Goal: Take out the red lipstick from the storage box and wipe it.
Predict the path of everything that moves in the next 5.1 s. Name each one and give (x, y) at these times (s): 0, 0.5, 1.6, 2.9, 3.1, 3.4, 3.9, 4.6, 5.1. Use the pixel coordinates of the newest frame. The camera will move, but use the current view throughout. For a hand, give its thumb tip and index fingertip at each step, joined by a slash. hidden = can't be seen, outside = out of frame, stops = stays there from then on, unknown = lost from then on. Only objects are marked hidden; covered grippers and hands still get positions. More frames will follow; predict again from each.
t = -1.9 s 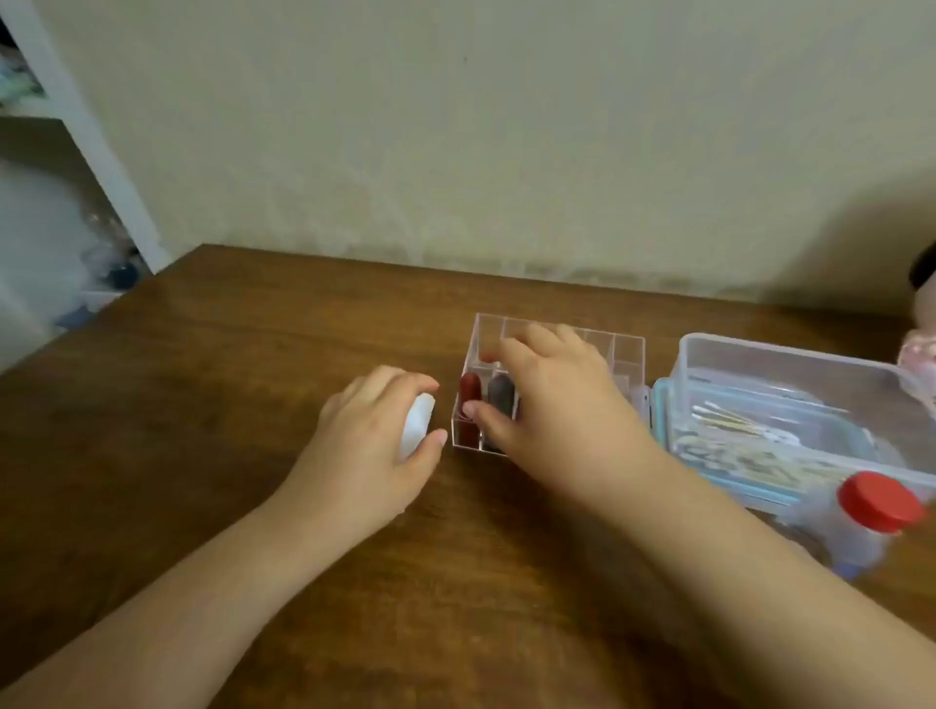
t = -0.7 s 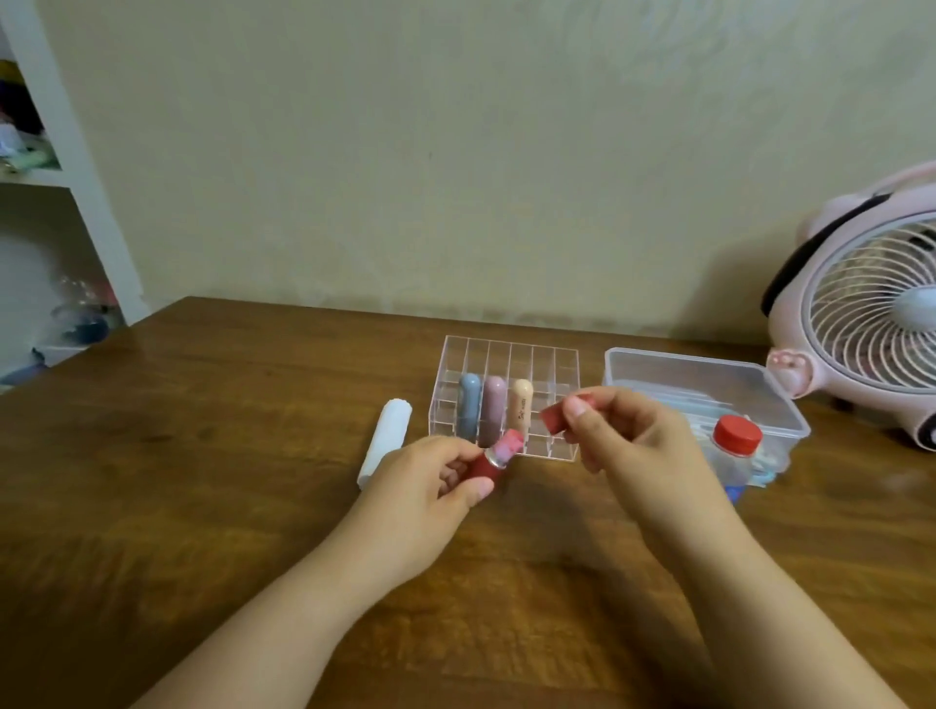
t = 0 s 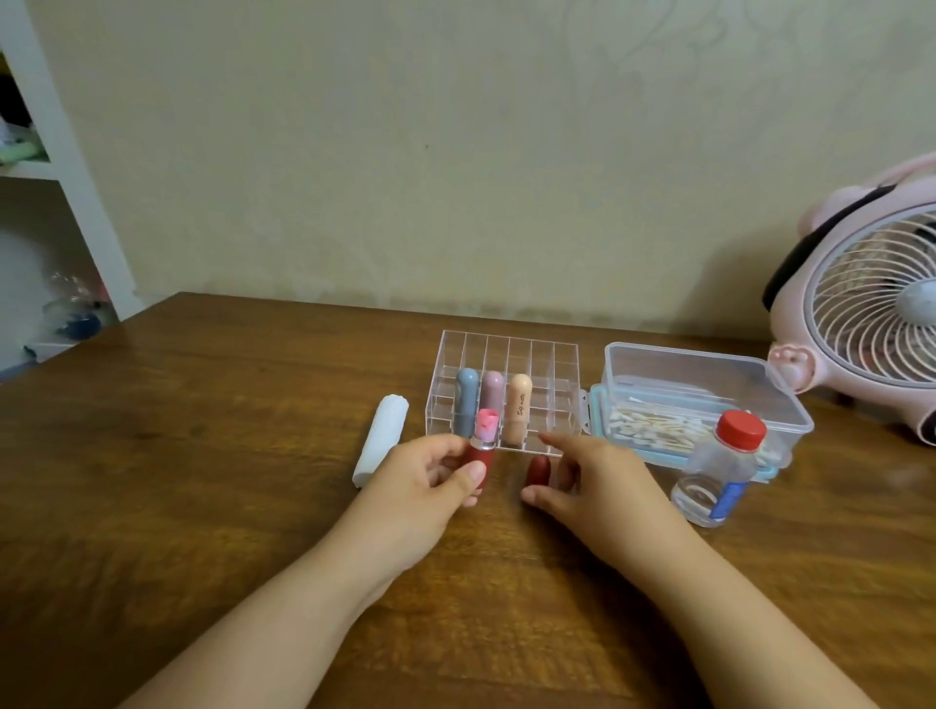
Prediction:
red lipstick with pink collar: (481, 444) (519, 456) (517, 428) (492, 456) stops
white tissue roll: (380, 440) (380, 440) (380, 440) (380, 440) (380, 440) (387, 432) (453, 388) (487, 439) (434, 429)
left hand: (483, 462)/(495, 450) (520, 480)/(544, 461) (535, 469)/(522, 452) (503, 467)/(491, 445) (493, 461)/(482, 433) (414, 444)/(374, 407) (444, 411)/(444, 379) (522, 449)/(493, 400) (439, 432)/(439, 418)
right hand: (519, 480)/(526, 416) (534, 437)/(495, 435) (534, 424)/(499, 406) (535, 445)/(531, 409) (538, 448)/(534, 409) (538, 451)/(540, 401) (530, 433)/(531, 397) (562, 407)/(542, 431) (591, 396)/(575, 427)

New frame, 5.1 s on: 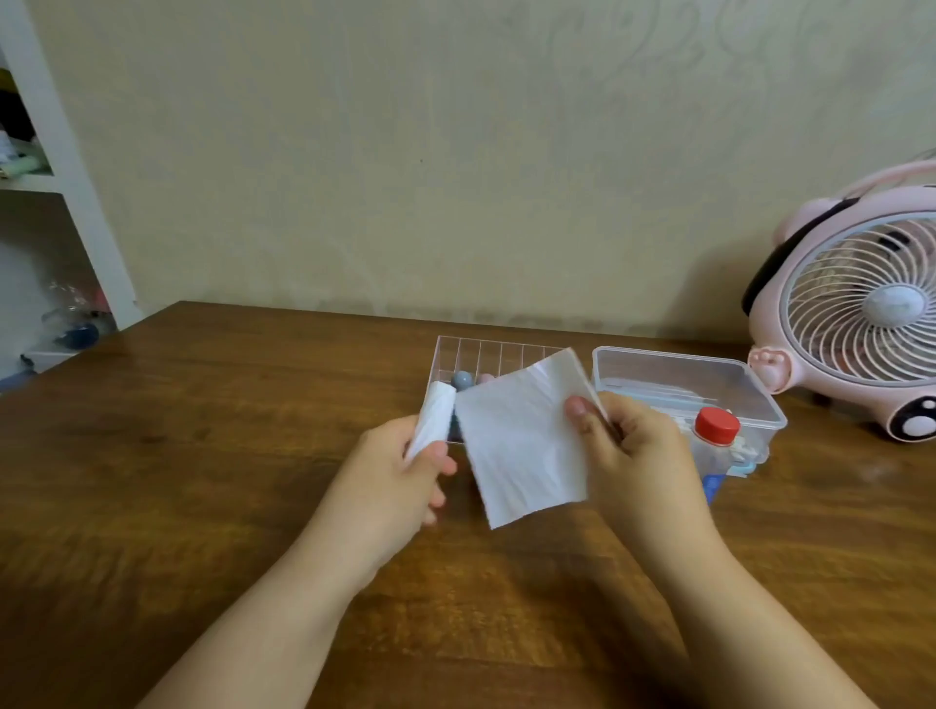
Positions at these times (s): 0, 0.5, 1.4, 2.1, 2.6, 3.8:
red lipstick with pink collar: (486, 456) (486, 456) (481, 395) (494, 404) (539, 403) (543, 401)
white tissue roll: (430, 427) (393, 433) (380, 454) stops
white tissue sheet: (526, 437) (589, 420) (544, 418) (509, 466) (513, 476) (513, 479)
left hand: (435, 430)/(435, 417) (387, 445)/(371, 395) (494, 420)/(488, 401) (508, 437)/(515, 406) (534, 464)/(547, 412) (508, 466)/(525, 436)
right hand: (576, 394)/(561, 423) (623, 393)/(614, 396) (565, 408)/(574, 412) (609, 383)/(493, 410) (530, 422)/(487, 421) (531, 421)/(490, 421)

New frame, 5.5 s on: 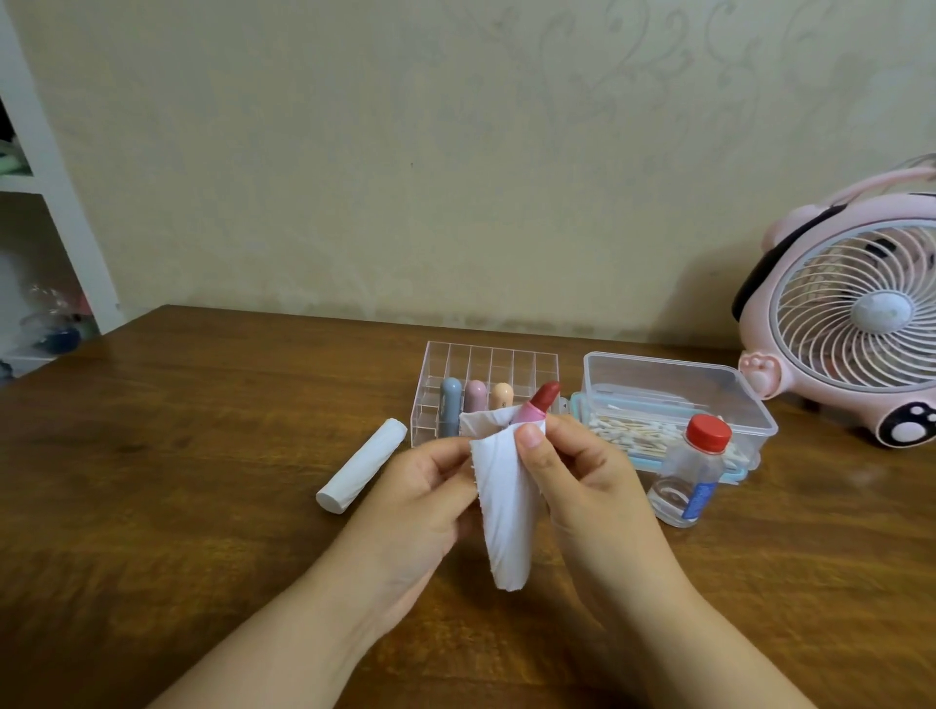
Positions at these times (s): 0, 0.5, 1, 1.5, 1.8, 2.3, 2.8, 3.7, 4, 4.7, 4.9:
red lipstick with pink collar: (532, 411) (533, 412) (533, 412) (524, 413) (490, 421) (463, 456) (464, 433) stops
dark red lipstick cap: (521, 486) (521, 486) (521, 486) (521, 486) (521, 486) (521, 486) (521, 486) (511, 475) (496, 472) (519, 486) (521, 481)
white tissue sheet: (506, 494) (509, 496) (510, 495) (509, 505) (523, 512) (590, 494) (586, 511) (585, 518) (569, 523) (582, 548) (591, 545)
left hand: (489, 474)/(517, 467) (495, 475)/(521, 469) (492, 463)/(523, 461) (487, 479)/(503, 442) (494, 468)/(497, 443) (462, 467)/(460, 450) (476, 477)/(449, 462) (519, 474)/(514, 469) (506, 479)/(499, 461) (518, 503)/(524, 468) (520, 498)/(529, 463)
right hand: (515, 434)/(482, 442) (514, 431)/(483, 433) (521, 432)/(481, 433) (512, 439)/(492, 438) (518, 434)/(516, 458) (574, 410)/(579, 429) (572, 434)/(573, 460) (560, 448)/(569, 452) (531, 455)/(539, 458) (522, 491)/(539, 491) (527, 485)/(543, 514)

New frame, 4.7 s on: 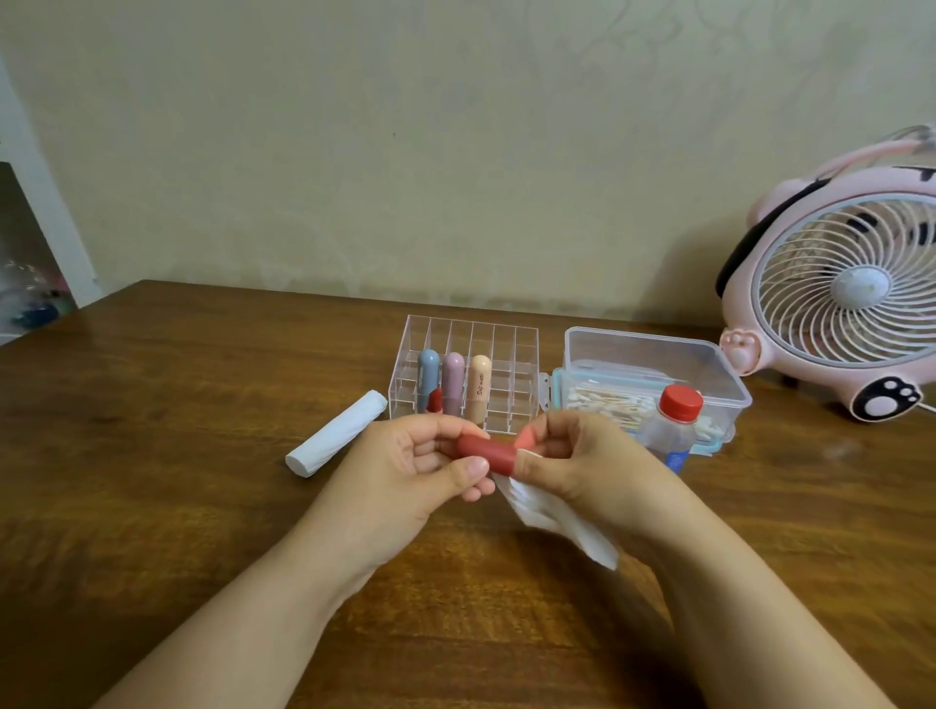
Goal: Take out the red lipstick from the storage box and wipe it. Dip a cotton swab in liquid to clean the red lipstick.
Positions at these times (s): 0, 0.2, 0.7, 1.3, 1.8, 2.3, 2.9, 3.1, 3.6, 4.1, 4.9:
dark red lipstick cap: (488, 453) (491, 448) (488, 447) (492, 449) (412, 446) (394, 433) (402, 436) stops
white tissue sheet: (553, 515) (561, 511) (553, 508) (534, 484) (537, 475) (489, 446) (515, 454) (551, 489) stops
left hand: (487, 470)/(494, 435) (489, 464)/(499, 430) (486, 469)/(497, 427) (487, 436)/(489, 436) (423, 453)/(431, 438) (402, 432)/(403, 416) (421, 424)/(399, 366) (502, 422)/(506, 380) (617, 344)/(621, 331) (620, 364)/(624, 364) (646, 319)/(651, 263)
right hand: (493, 459)/(510, 459) (497, 452)/(512, 480) (497, 457)/(495, 482) (494, 443)/(492, 456) (514, 439)/(528, 430) (489, 455)/(482, 435) (485, 442)/(490, 407) (556, 365)/(548, 347) (673, 353)/(660, 350) (639, 389)/(633, 390) (715, 345)/(717, 346)

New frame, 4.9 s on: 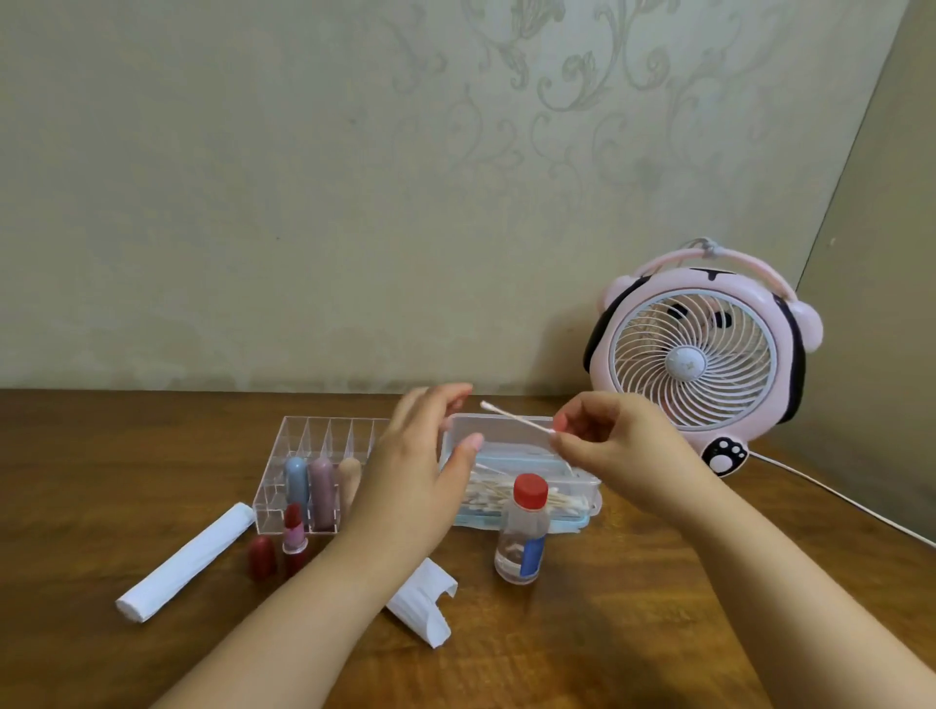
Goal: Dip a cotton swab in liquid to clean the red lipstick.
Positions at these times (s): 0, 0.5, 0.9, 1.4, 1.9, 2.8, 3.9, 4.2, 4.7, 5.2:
wooden cotton swab: (526, 421) (458, 530) (387, 584) (289, 658) (289, 658) (289, 658) (330, 544) (343, 506) (348, 570) (340, 580)
small clear bottle with blue label: (522, 538) (522, 538) (517, 532) (356, 608) (302, 658) (228, 622) (157, 628) (221, 602) (250, 603) (243, 613)
round red bottle cap: (531, 490) (531, 490) (535, 471) (385, 517) (321, 562) (448, 566) (466, 604) (471, 613) stops
left hand: (478, 421)/(479, 371) (436, 534)/(440, 552) (345, 565)/(347, 581) (285, 608)/(287, 566) (289, 702)/(328, 639) (250, 664)/(240, 594) (189, 663)/(174, 600) (248, 643)/(234, 556) (262, 624)/(268, 516) (262, 629)/(266, 512)
right hand: (547, 436)/(547, 438) (526, 481)/(537, 445) (504, 475)/(520, 453) (336, 523)/(377, 519) (284, 577)/(298, 562) (420, 592)/(418, 568) (279, 579)/(290, 584) (353, 500)/(337, 514) (370, 552)/(353, 557) (354, 569)/(342, 563)

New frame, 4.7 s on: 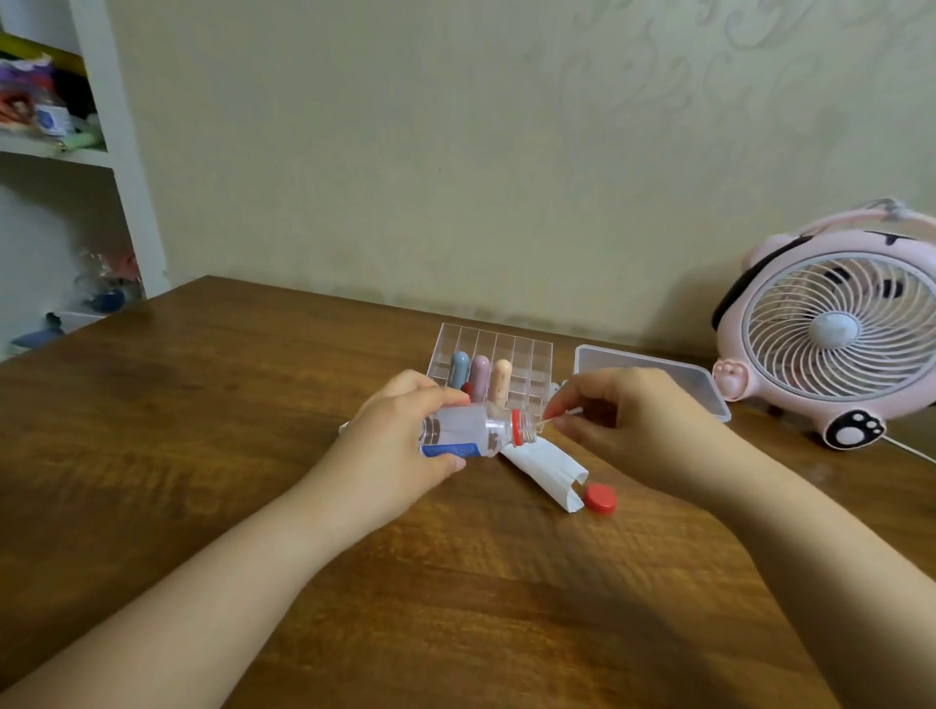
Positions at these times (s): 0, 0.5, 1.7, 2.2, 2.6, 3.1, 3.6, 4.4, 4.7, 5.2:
red lipstick with pink collar: (465, 410) (465, 410) (465, 410) (465, 410) (465, 410) (461, 414) (465, 370) (490, 374) stops
wooden cotton swab: (540, 424) (536, 429) (712, 391) (669, 401) (543, 368) (521, 391) (542, 366) stops
small clear bottle with blue label: (471, 430) (473, 432) (623, 411) (603, 428) (603, 428) (603, 428) (603, 428) hidden hidden hidden
left hand: (469, 451)/(474, 379) (472, 452)/(476, 374) (628, 434)/(604, 400) (602, 431)/(586, 397) (479, 416)/(441, 366) (477, 424)/(463, 406) (479, 392)/(472, 382) (496, 403)/(503, 387) (498, 404)/(505, 388) (499, 397)/(511, 393)
right hand: (554, 417)/(539, 418) (543, 425)/(531, 420) (734, 397)/(720, 401) (690, 397)/(665, 391) (553, 368)/(546, 380) (532, 394)/(521, 399) (556, 374)/(543, 372) (546, 371)/(533, 371) stops

